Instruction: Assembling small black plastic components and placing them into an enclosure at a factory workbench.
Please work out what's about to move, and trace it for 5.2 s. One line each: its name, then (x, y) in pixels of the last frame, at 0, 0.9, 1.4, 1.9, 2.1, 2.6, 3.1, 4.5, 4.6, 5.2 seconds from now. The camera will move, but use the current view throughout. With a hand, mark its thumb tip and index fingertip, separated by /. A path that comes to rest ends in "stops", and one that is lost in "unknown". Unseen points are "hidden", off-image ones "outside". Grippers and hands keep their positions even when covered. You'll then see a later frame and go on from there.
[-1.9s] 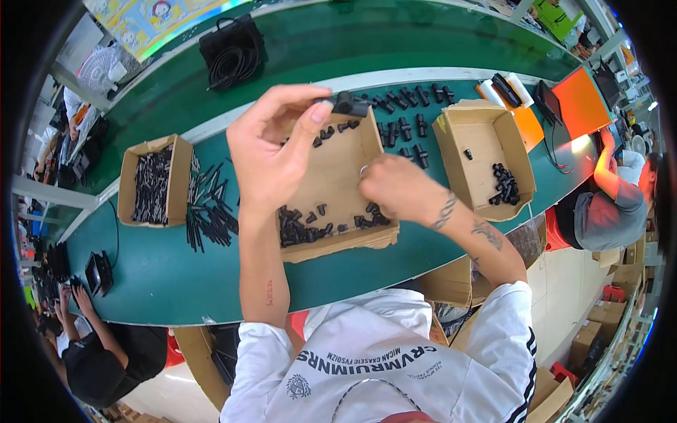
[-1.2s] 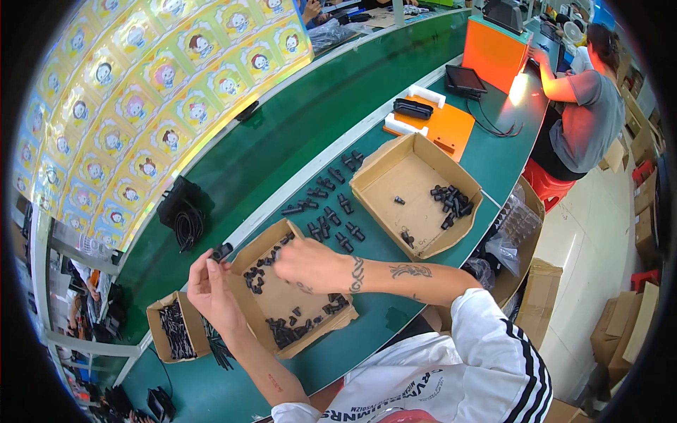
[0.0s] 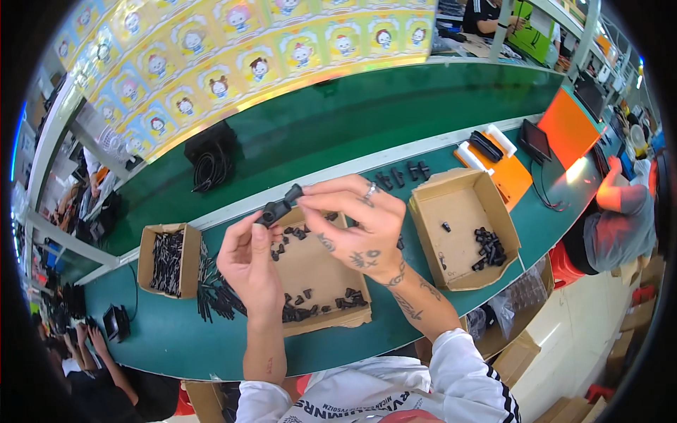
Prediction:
black plastic T-shaped connector: (274, 211) (278, 227) (292, 268) (318, 312) (338, 325) (352, 330) (394, 244) (370, 250) stops
small black plastic plug: (293, 195) (292, 233) (300, 288) hidden hidden hidden hidden hidden hidden hidden
left hand: (258, 226)/(257, 210) (265, 229)/(269, 216) (279, 258)/(267, 240) (294, 284)/(312, 288) (315, 295)/(335, 313) (335, 303)/(353, 317) (332, 301)/(328, 298) (319, 277)/(320, 278) (319, 273)/(319, 277) (321, 286)/(320, 275)
right hand: (308, 206)/(307, 195) (304, 243)/(299, 219) (311, 304)/(270, 259) (334, 342)/(323, 327) (350, 352)/(341, 335) (362, 350)/(351, 335) (405, 254)/(394, 233) (462, 228)/(463, 219) (481, 233)/(479, 224) (488, 242)/(487, 227)

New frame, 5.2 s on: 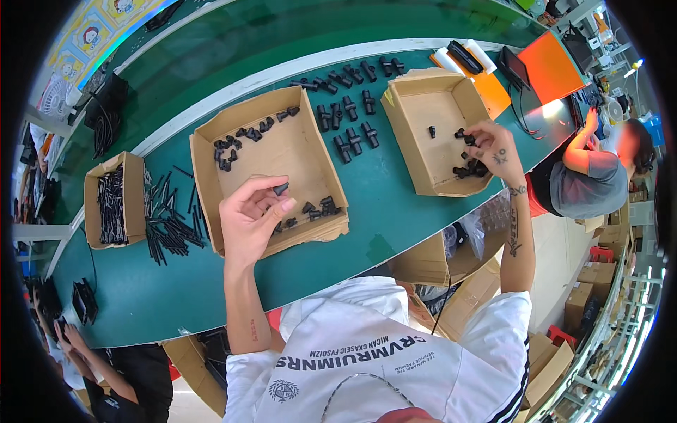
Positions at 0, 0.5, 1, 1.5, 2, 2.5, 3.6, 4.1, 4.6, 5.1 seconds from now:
black plastic T-shaped connector: (469, 140) (457, 139) (323, 198) (317, 199) (298, 196) (263, 187) (204, 117) (207, 119) (205, 133) (226, 165)
small black plastic plug: (280, 188) (287, 193) (300, 205) (302, 203) (280, 198) (248, 188) (174, 136) hidden hidden hidden
small black plastic plug: hidden hidden hidden hidden hidden hidden (242, 89) (236, 103) (233, 118) (246, 171)
left hand: (286, 195)/(283, 181) (291, 198)/(286, 183) (303, 212)/(293, 196) (306, 212)/(298, 196) (289, 205)/(277, 190) (251, 195)/(245, 185) (167, 144)/(167, 129) (186, 143)/(176, 129) (194, 147)/(180, 133) (209, 177)/(188, 154)
right hand: (469, 154)/(468, 138) (453, 147)/(459, 140) (323, 210)/(341, 199) (326, 210)/(336, 198) (323, 182)/(330, 173) (304, 212)/(299, 209) (242, 104)/(237, 73) (243, 123)/(234, 95) (244, 137)/(237, 108) (270, 202)/(249, 161)

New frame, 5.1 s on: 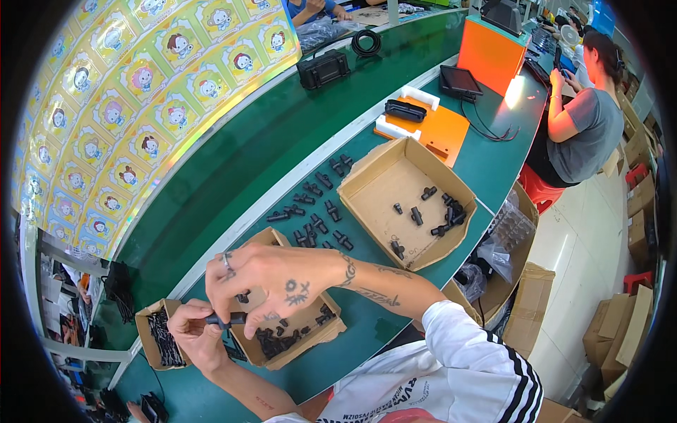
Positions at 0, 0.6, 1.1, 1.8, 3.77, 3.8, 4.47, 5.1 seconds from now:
black plastic T-shaped connector: (225, 318) (241, 344) (208, 316) (208, 321) (355, 270) (354, 270) (356, 228) (345, 239)
small black plastic plug: (239, 318) (254, 348) (220, 331) hidden hidden hidden hidden hidden
left hand: (219, 326)/(203, 311) (229, 340)/(205, 316) (221, 352)/(192, 298) (205, 332)/(188, 297) (306, 331)/(303, 324) (306, 332)/(303, 324) (299, 335)/(297, 330) (298, 334)/(302, 328)
right hand: (256, 336)/(233, 317) (274, 363)/(222, 353) (231, 361)/(186, 301) (227, 353)/(200, 316) (376, 267)/(355, 252) (373, 267)/(354, 252) (369, 222)/(346, 214) (429, 199)/(426, 190)

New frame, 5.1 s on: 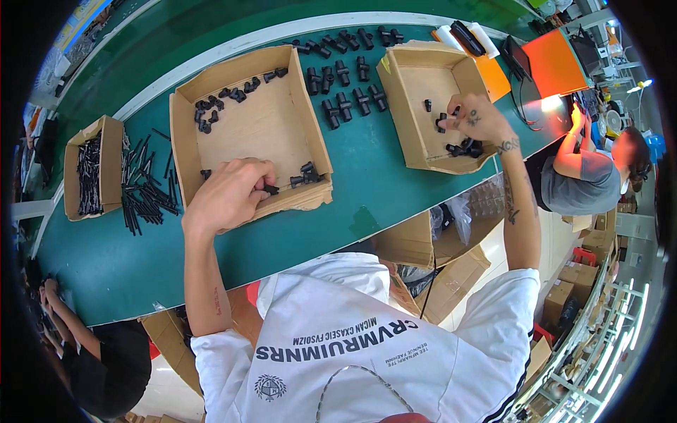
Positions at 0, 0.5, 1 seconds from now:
small black plastic plug: (271, 189) (261, 156) (264, 167)
black plastic T-shaped connector: (441, 123) (428, 151) (292, 175)
left hand: (258, 194)/(265, 186) (260, 163)/(258, 156) (262, 179)/(258, 171)
right hand: (456, 120)/(458, 110) (423, 164)/(424, 140) (293, 187)/(284, 162)

